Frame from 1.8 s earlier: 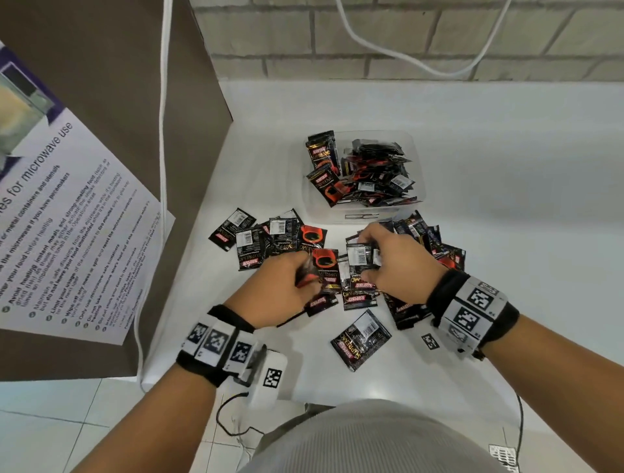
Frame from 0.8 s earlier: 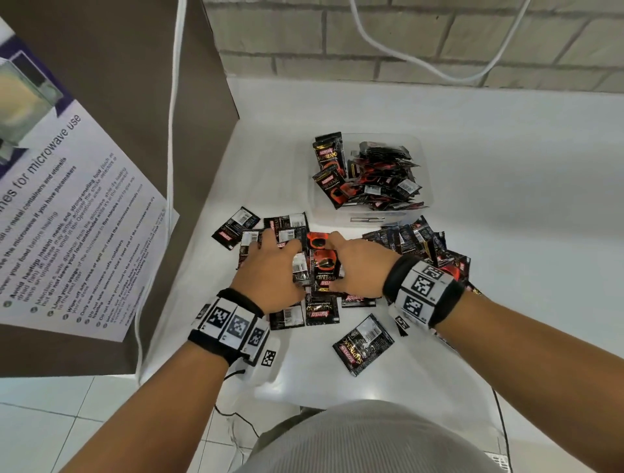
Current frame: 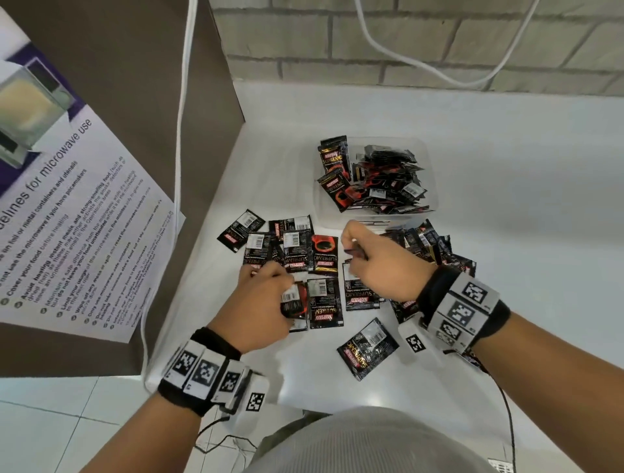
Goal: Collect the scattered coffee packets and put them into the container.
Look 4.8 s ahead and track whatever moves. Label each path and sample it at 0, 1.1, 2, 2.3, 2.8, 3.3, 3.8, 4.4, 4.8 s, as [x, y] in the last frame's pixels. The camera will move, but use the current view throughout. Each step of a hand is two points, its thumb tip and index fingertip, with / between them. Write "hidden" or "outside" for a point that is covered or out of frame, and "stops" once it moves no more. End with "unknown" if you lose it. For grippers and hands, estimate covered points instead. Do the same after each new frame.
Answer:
black coffee packet: [241, 229] [241, 229] [241, 229] [241, 229] [241, 229] [241, 229] [241, 229] [241, 228] [259, 220]
bunch of black and red coffee packets: [357, 251] [345, 259] [348, 258] [361, 253] [346, 258] [347, 240] [395, 177] [379, 183] hidden
bunch of black and red coffee packets: [293, 298] [282, 272] [290, 279] [297, 294] hidden hidden hidden hidden hidden
left hand: [292, 321]/[294, 301] [290, 287]/[301, 260] [294, 301]/[294, 267] [297, 313]/[290, 279] [374, 303]/[342, 229] [366, 281]/[347, 213] [322, 276]/[304, 220] [298, 301]/[275, 242] [314, 270]/[297, 220]
right hand: [355, 263]/[348, 255] [342, 276]/[336, 265] [340, 248]/[338, 250] [359, 245]/[344, 232] [340, 199]/[320, 226] [313, 260]/[310, 235] [392, 198]/[389, 143] [382, 203]/[385, 188] [380, 199]/[384, 194]

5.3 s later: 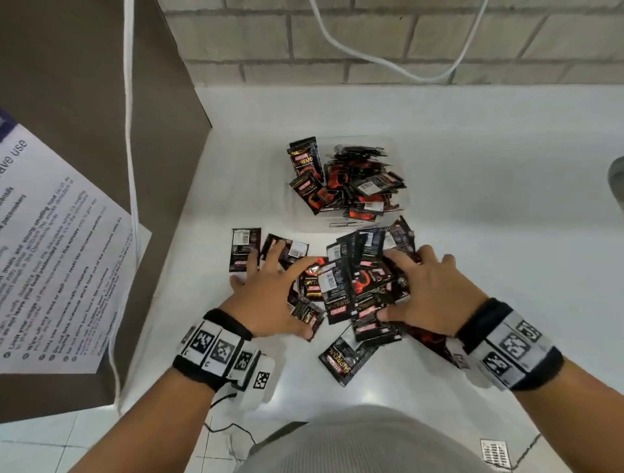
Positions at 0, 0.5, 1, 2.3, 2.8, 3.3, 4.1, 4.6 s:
black coffee packet: [245, 249] [234, 257] stops
black coffee packet: [400, 235] [387, 238] stops
bunch of black and red coffee packets: hidden hidden hidden [265, 293] [271, 345] [277, 349] [294, 310] [267, 298]
loose pile of black coffee packets: [359, 286] [332, 297] [329, 305] [329, 321] stops
left hand: [313, 338]/[317, 257] [313, 330]/[310, 280] [324, 349]/[322, 291] [250, 293]/[275, 275] [285, 375]/[255, 329] [284, 368]/[267, 356] [298, 338]/[281, 322] [260, 296]/[271, 284]
right hand: [375, 314]/[387, 249] [346, 317]/[349, 265] [339, 299]/[353, 275] [372, 255]/[361, 255] [349, 291]/[344, 264] [370, 276]/[370, 273] [320, 299]/[324, 290] [351, 293]/[325, 262]

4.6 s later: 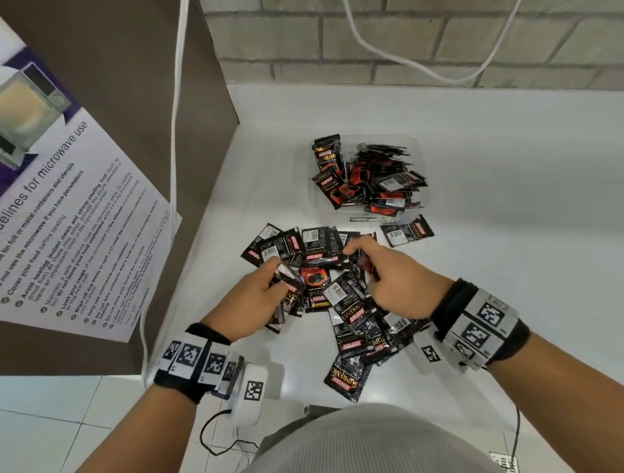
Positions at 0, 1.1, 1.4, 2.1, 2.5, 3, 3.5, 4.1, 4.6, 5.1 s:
black coffee packet: [408, 231] [408, 231] [408, 231] [408, 231] [408, 231] [408, 231] [408, 231] [408, 231] [406, 246] [406, 262]
black coffee packet: hidden hidden hidden hidden hidden hidden hidden [454, 190] [454, 190] [447, 206]
bunch of black and red coffee packets: [288, 285] [320, 283] [320, 283] [342, 237] [343, 232] [360, 192] [371, 169] hidden hidden hidden
loose pile of black coffee packets: [353, 307] [356, 316] [357, 316] [379, 304] [379, 304] [379, 304] [379, 304] [379, 304] [386, 291] [369, 318]
left hand: [281, 282]/[292, 271] [333, 293]/[319, 270] [333, 292]/[320, 271] [355, 250]/[348, 240] [343, 210]/[330, 221] [315, 196]/[312, 202] [306, 267]/[294, 254] [284, 305]/[273, 232] [331, 316]/[338, 252] [313, 280]/[316, 250]
right hand: [369, 284]/[346, 253] [364, 304]/[335, 255] [366, 305]/[329, 261] [357, 233]/[353, 233] [315, 241]/[317, 224] [352, 202]/[350, 183] [362, 192]/[362, 165] [434, 174]/[434, 162] [411, 262]/[411, 237] [457, 234]/[443, 212]

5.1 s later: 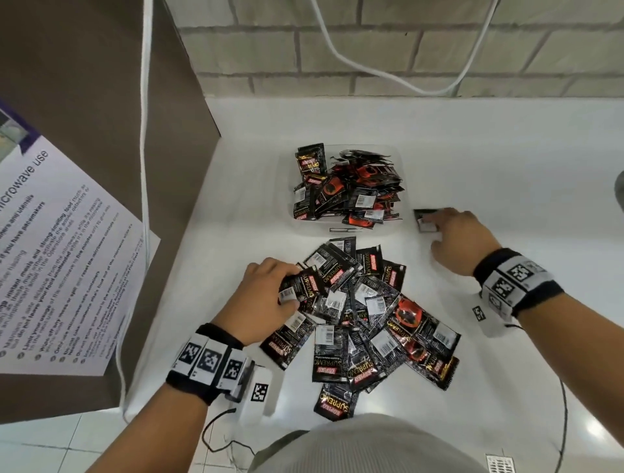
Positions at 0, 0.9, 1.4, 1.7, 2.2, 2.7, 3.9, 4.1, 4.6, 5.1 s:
black coffee packet: [428, 220] [400, 268] hidden hidden hidden hidden hidden hidden hidden hidden
stack of black and red coffee packets: [300, 288] [288, 306] [296, 336] [266, 291] [303, 297] [303, 269] [291, 293] [284, 286] [322, 372] [311, 349]
bunch of black and red coffee packets: hidden hidden [345, 296] [322, 302] [358, 272] [348, 270] [320, 273] [351, 253] [338, 305] [334, 302]
left hand: [298, 298]/[300, 267] [284, 332]/[293, 293] [298, 358]/[293, 331] [266, 306]/[266, 298] [304, 316]/[287, 296] [286, 295]/[307, 249] [288, 312]/[292, 282] [284, 317]/[275, 288] [309, 371]/[352, 353] [301, 352]/[317, 326]
right hand: [442, 244]/[427, 222] [413, 279]/[408, 269] [338, 317]/[331, 288] [321, 328]/[327, 293] [366, 289]/[343, 265] [363, 278]/[329, 253] [320, 290]/[319, 265] [330, 287]/[344, 245] [354, 314]/[316, 298] [345, 317]/[331, 293]

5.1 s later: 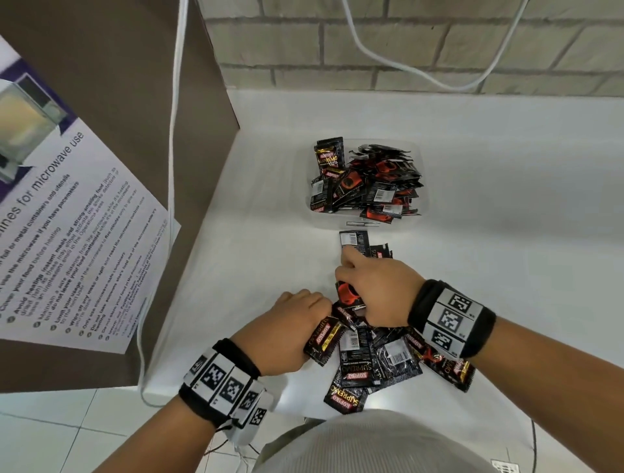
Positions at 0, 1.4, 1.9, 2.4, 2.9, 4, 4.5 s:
stack of black and red coffee packets: [325, 339] [348, 238] [358, 218] [436, 156] [383, 198] [371, 205] [369, 212]
left hand: [315, 342]/[331, 317] [362, 295]/[340, 211] [362, 282]/[350, 193] [351, 239]/[370, 228] [357, 229]/[363, 187] [329, 224]/[348, 224] [348, 232]/[357, 221]
right hand: [360, 310]/[346, 286] [341, 236]/[329, 196] [346, 242]/[356, 199] [417, 171]/[420, 146] [395, 211]/[382, 184] [381, 228]/[384, 207] [379, 222]/[384, 209]

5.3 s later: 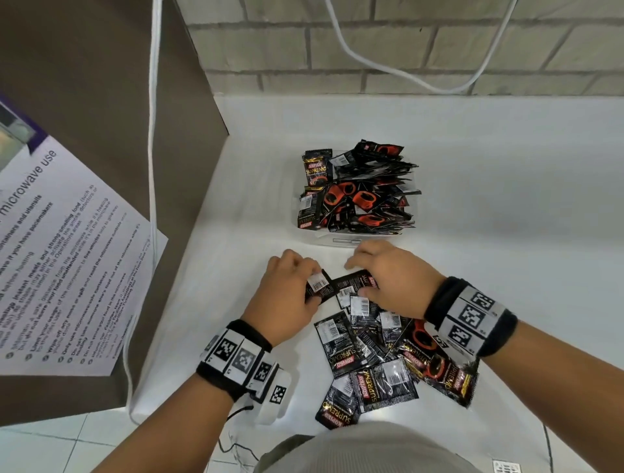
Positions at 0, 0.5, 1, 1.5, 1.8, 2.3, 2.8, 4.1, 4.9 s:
bunch of black and red coffee packets: [319, 285] [304, 306] [334, 338] [307, 307] [340, 353] [334, 334] [336, 331] [327, 311] [348, 335]
bunch of black and red coffee packets: [355, 284] [363, 268] [357, 297] [357, 288] [393, 286] [388, 312] [399, 336] [419, 312] [414, 326]
left hand: [319, 296]/[320, 271] [293, 310]/[298, 304] [328, 353]/[351, 326] [298, 320]/[313, 314] [347, 395]/[348, 348] [328, 359]/[327, 320] [339, 354]/[350, 327] [324, 323]/[333, 308] [358, 362]/[342, 320]
right hand: [358, 290]/[346, 267] [360, 280]/[364, 275] [360, 320]/[345, 284] [353, 299]/[358, 286] [396, 295]/[408, 286] [417, 325]/[404, 320] [391, 350]/[368, 309] [409, 319]/[413, 322] [415, 338]/[407, 320]

